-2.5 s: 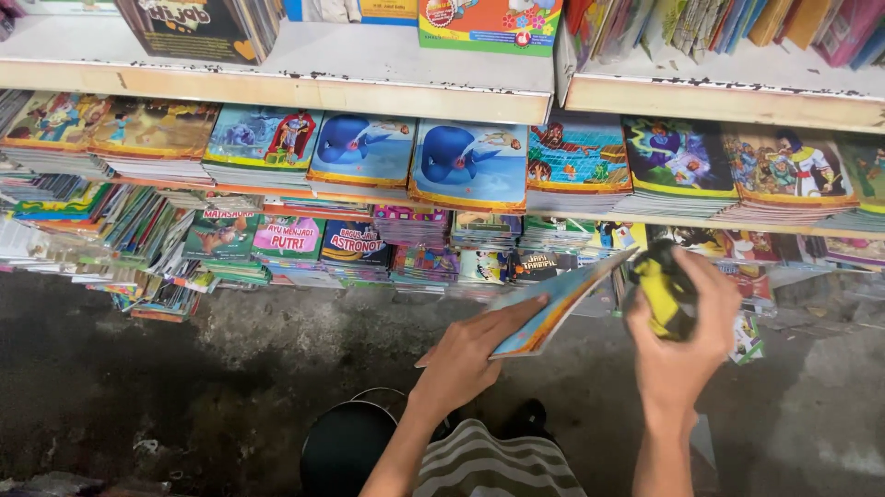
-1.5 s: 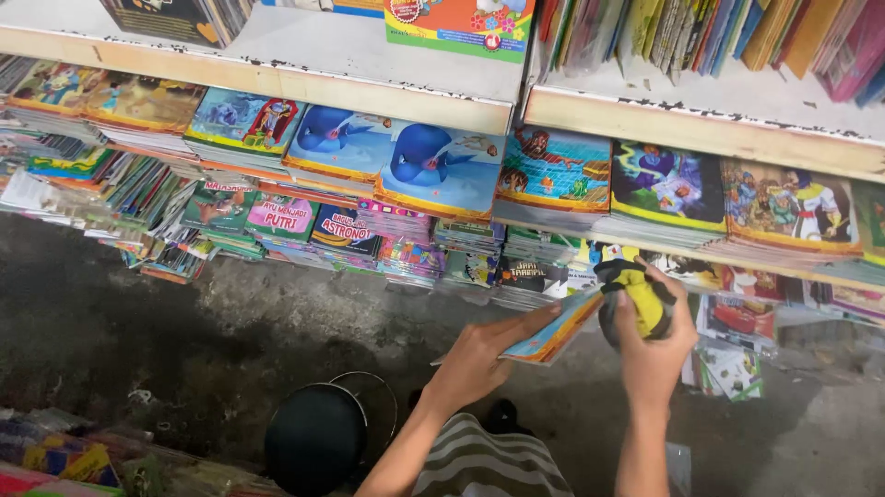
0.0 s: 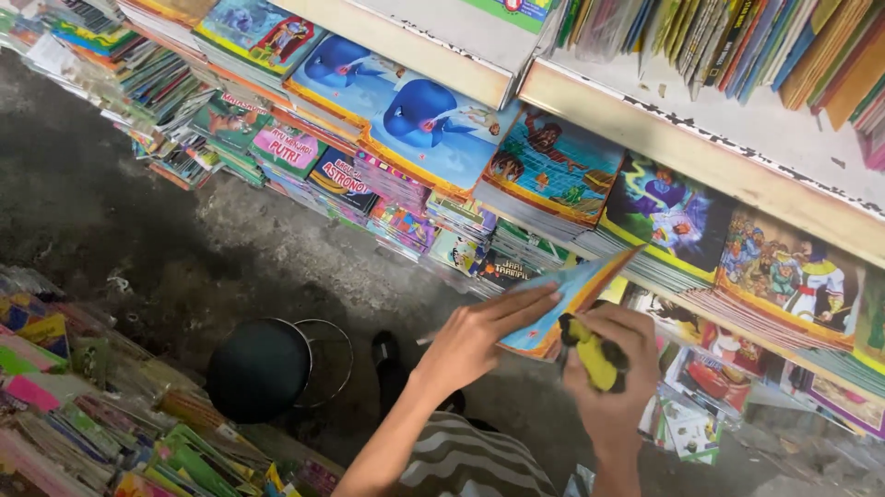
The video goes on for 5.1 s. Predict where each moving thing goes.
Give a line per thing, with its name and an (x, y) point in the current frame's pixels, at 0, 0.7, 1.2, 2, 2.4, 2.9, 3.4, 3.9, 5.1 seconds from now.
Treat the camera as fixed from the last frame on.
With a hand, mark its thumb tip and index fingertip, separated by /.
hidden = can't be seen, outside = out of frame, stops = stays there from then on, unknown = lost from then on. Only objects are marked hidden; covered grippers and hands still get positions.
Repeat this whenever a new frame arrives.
blue whale picture book: (560, 304) (497, 282) (410, 278) (345, 298) (361, 269) (426, 277) (517, 299) (576, 325) (557, 327)
yellow and grey cleaning cloth: (593, 352) (621, 288) (465, 294) (419, 292) (366, 304) (497, 294) (586, 322) (672, 340) (635, 327)
left hand: (479, 342)/(559, 300) (432, 322)/(493, 276) (360, 313)/(409, 276) (300, 310)/(332, 278) (312, 293)/(344, 251) (373, 302)/(396, 271) (475, 324)/(491, 299) (520, 332)/(539, 310) (522, 338)/(529, 326)
right hand: (575, 344)/(586, 319) (619, 279)/(625, 256) (461, 282)/(460, 258) (407, 275)/(427, 262) (351, 293)/(365, 275) (503, 274)/(526, 240) (609, 296)/(603, 278) (669, 323)/(694, 304) (677, 315)/(673, 310)

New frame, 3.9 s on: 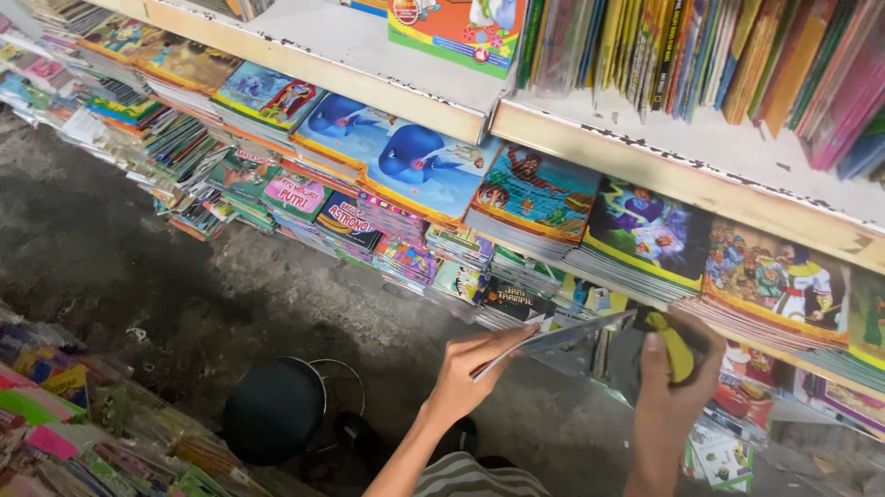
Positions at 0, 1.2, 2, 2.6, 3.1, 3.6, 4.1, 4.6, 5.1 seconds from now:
blue whale picture book: (567, 342) (547, 344) (582, 354) (563, 347) (550, 333) (531, 324) (508, 321) (493, 320) (497, 342)
yellow and grey cleaning cloth: (658, 352) (631, 346) (608, 397) (677, 343) (592, 331) (568, 333) (516, 382) (502, 380) (518, 360)
left hand: (515, 352)/(530, 329) (514, 355)/(520, 344) (519, 393)/(560, 360) (510, 389)/(534, 351) (508, 384)/(539, 335) (483, 385)/(521, 330) (472, 378)/(500, 334) (457, 374)/(488, 341) (472, 370)/(491, 334)
right hand: (653, 336)/(676, 316) (669, 332)/(667, 328) (587, 386)/(599, 367) (677, 329)/(712, 298) (578, 338)/(597, 293) (554, 332)/(570, 295) (504, 378)/(499, 349) (484, 383)/(485, 351) (494, 368)/(506, 328)

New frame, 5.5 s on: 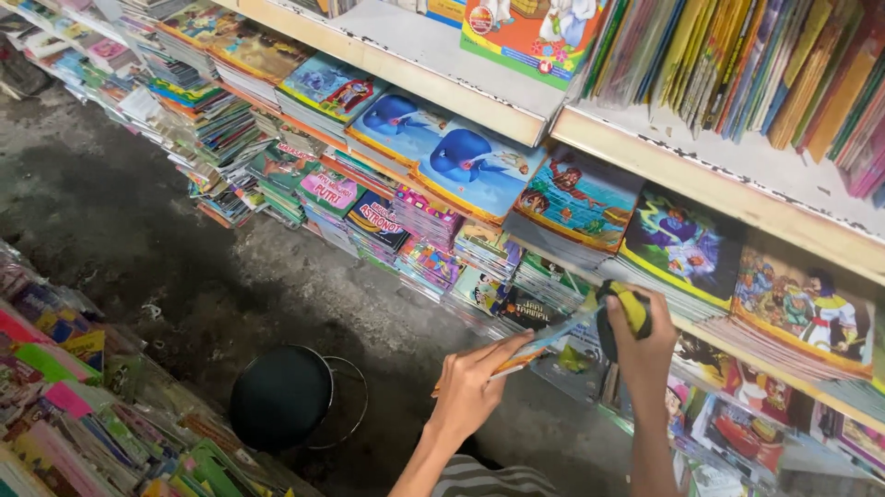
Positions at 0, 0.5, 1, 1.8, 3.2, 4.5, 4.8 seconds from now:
yellow and grey cleaning cloth: (622, 315) (626, 319) (592, 347) (611, 311) (669, 324) (600, 376) (610, 356)
left hand: (500, 371)/(528, 333) (499, 387)/(535, 341) (496, 384)/(534, 341) (507, 369)/(532, 324) (469, 352)/(482, 335) (527, 367)/(544, 334) (525, 365)/(549, 338)
right hand: (612, 302)/(620, 289) (609, 310)/(620, 293) (569, 342)/(574, 315) (599, 298)/(609, 288) (693, 292)/(677, 306) (577, 365)/(575, 349) (598, 349)/(603, 326)

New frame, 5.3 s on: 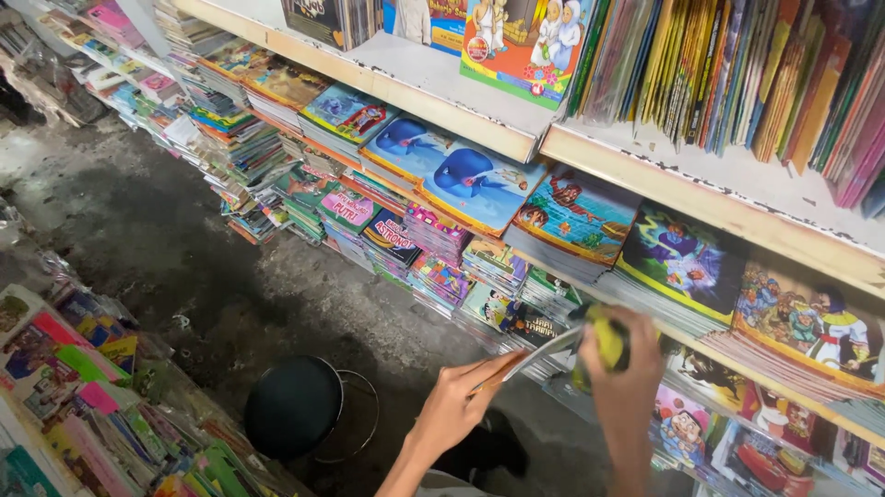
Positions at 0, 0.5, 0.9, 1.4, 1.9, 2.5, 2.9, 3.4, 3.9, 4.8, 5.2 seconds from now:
blue whale picture book: (542, 352) (541, 363) (530, 338) (500, 341) (439, 333) (435, 305) (439, 315) (361, 288) (374, 292) (372, 279) (429, 295)
yellow and grey cleaning cloth: (604, 342) (602, 357) (607, 325) (587, 318) (503, 329) (512, 344) (497, 339) (387, 295) (441, 282) (415, 286) (503, 315)
left hand: (501, 378)/(521, 350) (514, 375)/(533, 351) (495, 368)/(511, 333) (443, 373)/(490, 331) (403, 351)/(437, 315) (369, 303)/(385, 281) (339, 314)/(371, 285) (356, 299)/(375, 270) (357, 300)/(370, 276) (342, 282)/(384, 268) (377, 282)/(435, 265)
right hand: (586, 335)/(599, 312) (583, 354)/(595, 330) (590, 310)/(604, 298) (576, 303)/(590, 290) (488, 328)/(495, 305) (527, 324)/(544, 322) (499, 320)/(521, 318) (376, 284)/(383, 270) (429, 282)/(439, 262) (397, 292)/(402, 261) (485, 329)/(481, 299)

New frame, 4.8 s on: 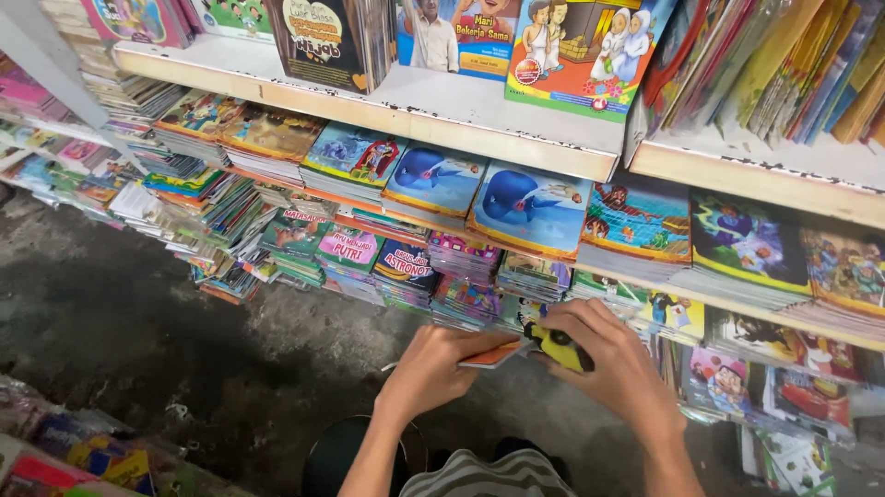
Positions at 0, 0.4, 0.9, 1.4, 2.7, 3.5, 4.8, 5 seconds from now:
blue whale picture book: (505, 351) (562, 349) (632, 379) (673, 330) (650, 323) (658, 345) (736, 368) (720, 380)
yellow and grey cleaning cloth: (560, 348) (635, 349) (771, 369) (783, 332) (726, 378) (734, 405) (793, 355) (785, 374)
left hand: (468, 360)/(516, 336) (515, 354)/(578, 322) (590, 357)/(556, 281) (578, 386)/(623, 355) (593, 371)/(636, 329) (620, 395)/(660, 386) (720, 398)/(725, 368) (716, 391)/(738, 363)
right hand: (536, 358)/(537, 324) (617, 367)/(606, 338) (741, 378)/(730, 354) (763, 319)/(769, 299) (712, 389)/(735, 349) (713, 412)/(740, 383) (778, 351)/(786, 324) (765, 374)/(768, 351)

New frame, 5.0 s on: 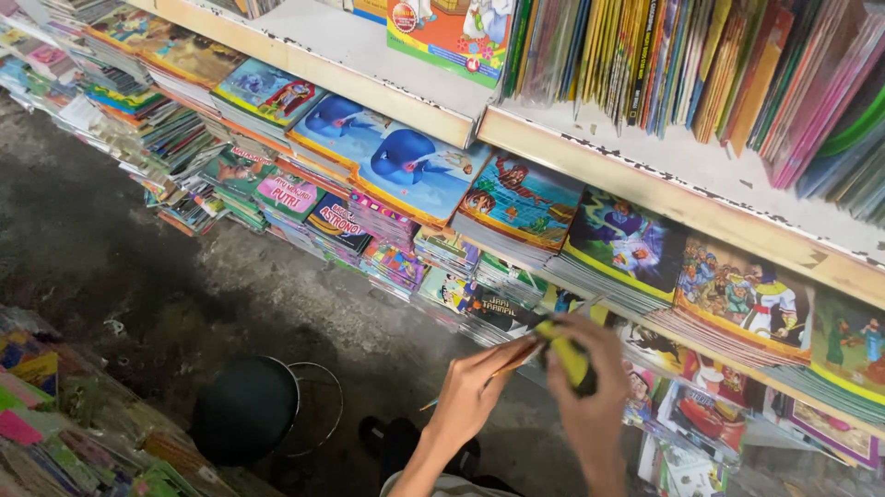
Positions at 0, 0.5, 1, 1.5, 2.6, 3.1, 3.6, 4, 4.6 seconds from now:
blue whale picture book: (519, 353) (497, 337) (442, 312) (394, 307) (381, 294) (357, 280) (359, 285) (357, 288) (356, 268)
yellow and grey cleaning cloth: (567, 355) (548, 334) (522, 298) (466, 302) (465, 329) (415, 296) (397, 295) (412, 273) (487, 269)
left hand: (515, 364)/(536, 340) (468, 360)/(490, 330) (423, 329)/(430, 296) (380, 317)/(389, 286) (312, 291)/(336, 294) (340, 298)/(359, 250) (334, 302)/(357, 267) (325, 309)/(346, 271) (295, 292)/(313, 266)
right hand: (551, 353)/(558, 330) (538, 322)/(544, 301) (516, 286)/(525, 269) (460, 295)/(466, 279) (483, 306)/(472, 309) (404, 289)/(416, 275) (385, 282)/(405, 269) (408, 267)/(416, 248) (483, 261)/(499, 242)

